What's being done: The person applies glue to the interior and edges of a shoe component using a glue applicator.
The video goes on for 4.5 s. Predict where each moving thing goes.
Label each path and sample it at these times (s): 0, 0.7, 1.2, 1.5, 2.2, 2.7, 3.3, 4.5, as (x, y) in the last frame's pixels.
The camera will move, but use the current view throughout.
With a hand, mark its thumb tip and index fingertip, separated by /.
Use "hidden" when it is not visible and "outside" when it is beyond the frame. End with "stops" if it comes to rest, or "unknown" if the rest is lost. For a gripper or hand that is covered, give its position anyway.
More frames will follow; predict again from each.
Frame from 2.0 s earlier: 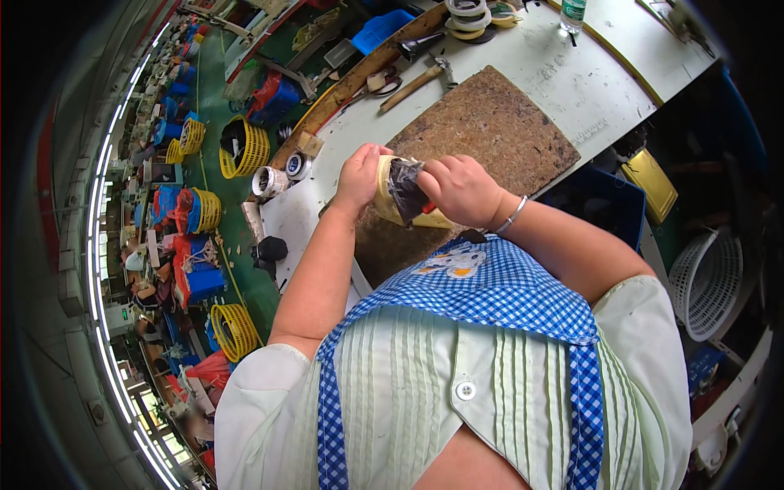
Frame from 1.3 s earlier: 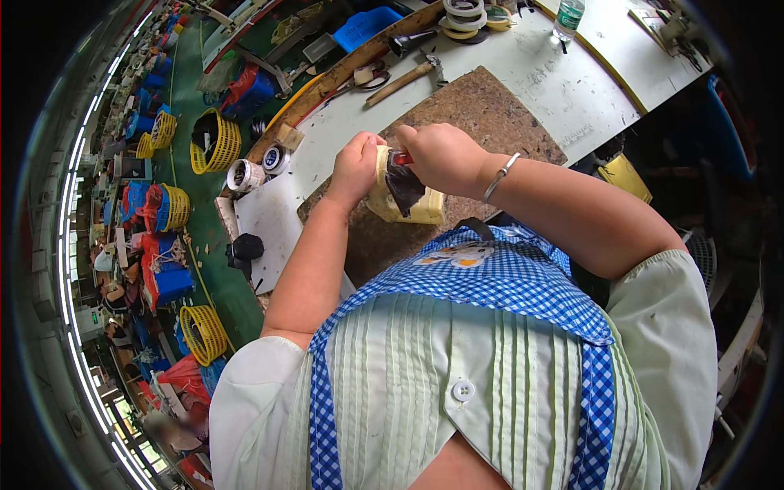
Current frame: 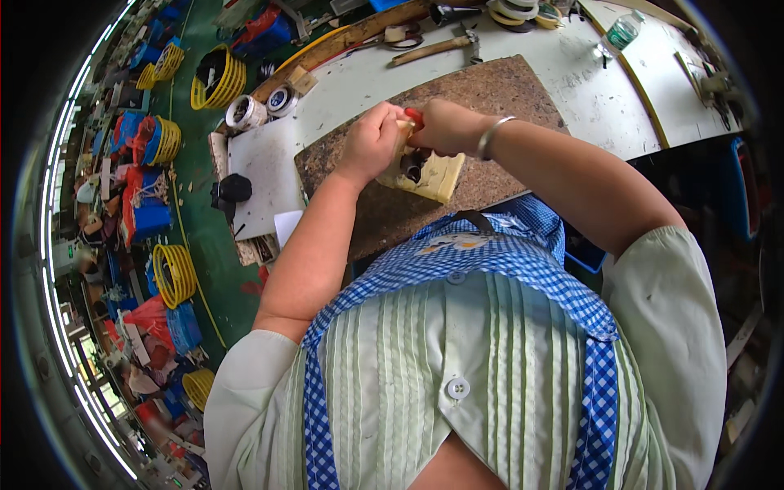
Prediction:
yellow plastic glue container: (423, 171) (423, 163) (427, 162) (437, 159) (437, 159) (437, 159) (437, 159) (338, 166)
red-handled metal awl: (413, 120) (496, 160) (561, 147) (591, 156) (577, 164) (629, 252) (616, 298) (591, 198)
crumpled dark plastic film: (414, 165) (439, 163) (510, 147) (541, 153) (529, 175) (599, 189) (606, 215) hidden
left hand: (394, 114)/(402, 117) (388, 113)/(400, 119) (387, 115)/(402, 119) (347, 85)/(377, 84) (484, 159)/(490, 146) (574, 161)/(585, 158) (585, 220)/(601, 193) (240, 144)/(268, 135)
right hand: (414, 143)/(431, 149) (495, 150)/(501, 159) (565, 141)/(565, 149) (594, 155)/(591, 161) (587, 160)/(585, 170) (637, 253)/(635, 260) (622, 299)/(619, 306) (600, 193)/(593, 193)

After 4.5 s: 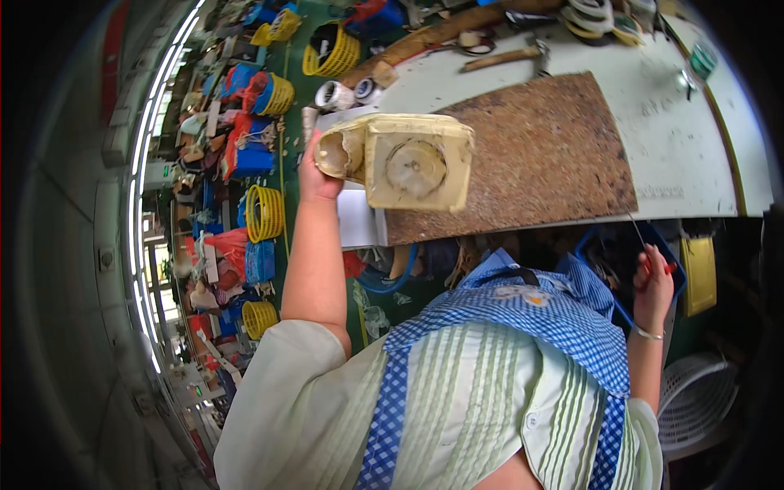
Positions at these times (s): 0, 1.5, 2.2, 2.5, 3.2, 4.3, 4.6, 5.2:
yellow plastic glue container: (402, 159) (457, 177) (477, 177) (477, 176) (437, 211) (446, 211) (447, 221) (446, 233)
red-handled metal awl: (644, 249) (260, 116) (307, 52) (287, 3) (233, 39) (237, 91) (241, 121) (206, 131)
left hand: (312, 130)/(337, 125) (342, 29)/(379, 43) (356, 29)/(396, 41) (344, 27)/(387, 42) (312, 79)/(347, 66) (348, 97)/(367, 73) (351, 119)/(370, 88) (344, 58)/(345, 64)
right hand: (655, 246)/(648, 244) (262, 82)/(243, 98) (304, 73)/(322, 40) (295, 45)/(333, 33) (240, 81)/(276, 59) (259, 127)/(266, 103) (249, 136)/(257, 106) (222, 158)/(230, 120)

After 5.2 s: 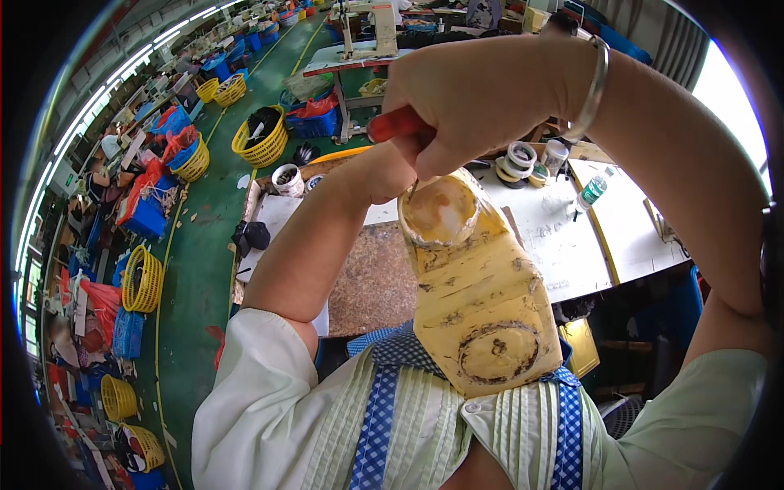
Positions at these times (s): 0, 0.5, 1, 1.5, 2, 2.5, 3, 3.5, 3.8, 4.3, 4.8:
yellow plastic glue container: (478, 288) (474, 291) (470, 287) (454, 282) (460, 284) (461, 278) (464, 273) (463, 283) (467, 275) (461, 282) (460, 276)
red-handled metal awl: (407, 137) (400, 184) (469, 217) (524, 221) (432, 170) (471, 187) (488, 174) (429, 155) (492, 162) (496, 237) (499, 206)
left hand: (463, 158)/(459, 162) (451, 156)/(449, 163) (444, 152)/(450, 175) (412, 131)/(434, 154) (433, 175)/(445, 156) (438, 125)/(460, 147) (439, 117)/(459, 139) (425, 133)/(443, 128) (439, 141)/(457, 148) (444, 130)/(458, 156) (430, 132)/(447, 149)
right hand: (425, 168)/(435, 148) (431, 192)/(435, 179) (493, 231)/(494, 212) (510, 211)/(512, 202) (465, 184)/(477, 173) (497, 196)/(502, 178) (498, 178)/(508, 167) (458, 171)/(467, 163) (502, 193)/(512, 181) (491, 213)/(499, 204) (500, 184)/(510, 178)

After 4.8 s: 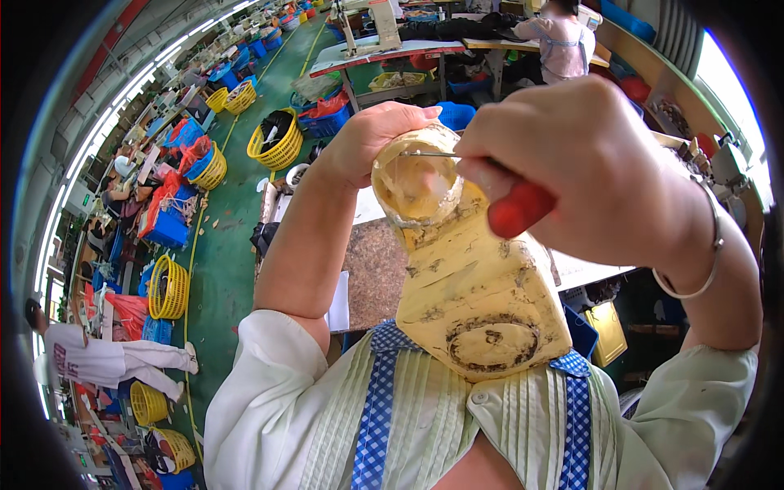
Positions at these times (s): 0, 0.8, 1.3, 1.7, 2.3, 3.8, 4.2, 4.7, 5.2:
yellow plastic glue container: (468, 263) (459, 269) (468, 263) (462, 266) (468, 264) (498, 276) (491, 255) (455, 223) (478, 266)
red-handled metal awl: (492, 186) (422, 176) (448, 135) (423, 102) (430, 120) (449, 230) (514, 204) (510, 213) (546, 261)
left hand: (425, 119)/(445, 135) (413, 167)/(425, 149) (420, 143)/(428, 134) (415, 162)/(415, 147) (428, 172)/(431, 153) (484, 115)/(483, 147) (480, 113)/(475, 146) (461, 107)/(453, 137) (503, 164)/(497, 176)
right hand: (492, 163)/(499, 155) (445, 176)/(464, 161) (455, 147)/(459, 135) (416, 127)/(441, 127) (428, 140)/(440, 125) (502, 167)/(480, 161) (542, 193)/(531, 175) (527, 221)/(515, 204) (553, 272)/(551, 253)

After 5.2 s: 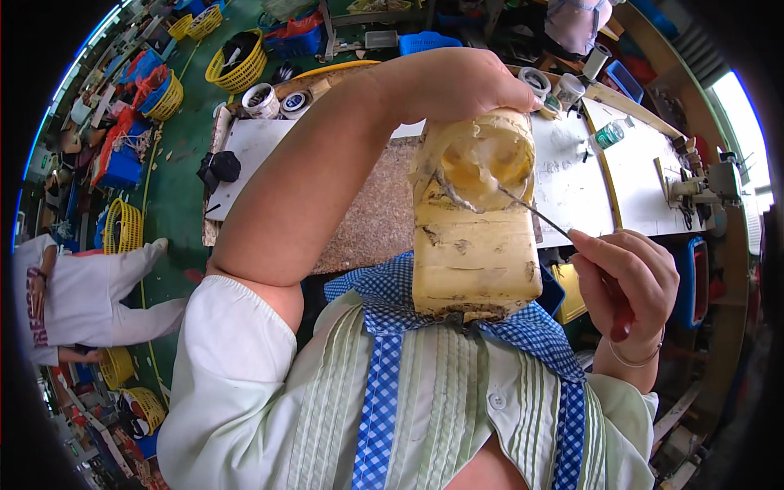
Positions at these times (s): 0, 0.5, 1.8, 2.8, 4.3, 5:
yellow plastic glue container: (475, 220) (491, 227) (492, 229) (508, 232) (513, 231) (503, 230)
red-handled metal awl: (576, 243) (552, 222) (536, 226) (572, 223) (611, 243) (601, 228)
left hand: (530, 107)/(514, 118) (552, 122)/(553, 134) (542, 133)/(554, 140) (568, 133)/(575, 129) (586, 133)/(580, 137) (560, 130)/(562, 147)
right hand: (577, 256)/(587, 238) (584, 256)/(581, 231) (576, 273)/(580, 264) (605, 268)/(596, 227) (637, 286)/(631, 249) (622, 253)/(622, 234)

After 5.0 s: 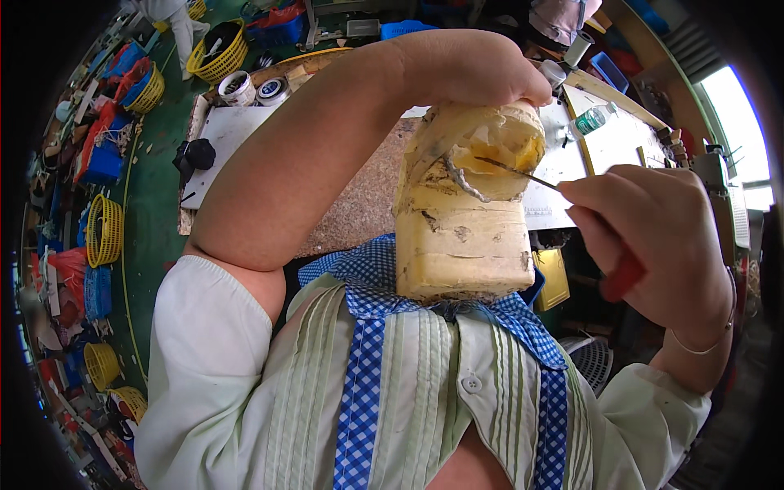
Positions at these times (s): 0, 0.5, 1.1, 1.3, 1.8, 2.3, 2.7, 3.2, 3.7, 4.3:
yellow plastic glue container: (466, 206) (466, 207) (456, 204) (464, 202) (460, 196) (464, 198) (460, 196) (465, 199) (457, 197) (433, 138)
red-handled metal awl: (566, 196) (564, 162) (542, 177) (541, 187) (579, 213) (543, 190) (512, 191) (523, 193) (527, 213) (537, 108)
left hand: (523, 102)/(527, 120) (521, 102)/(528, 107) (535, 114)/(495, 112) (534, 112)/(495, 116) (518, 106)/(495, 115) (533, 109)/(498, 118) (534, 108)/(506, 121) (533, 107)/(504, 125) (551, 113)/(519, 112) (478, 66)/(459, 70)
right hand: (592, 223)/(590, 201) (580, 169)/(577, 161) (552, 175)/(542, 178) (551, 187)/(540, 187) (589, 218)/(585, 211) (555, 202)/(556, 194) (533, 219)/(537, 203) (545, 218)/(547, 201) (580, 208)/(584, 205) (575, 124)/(579, 122)

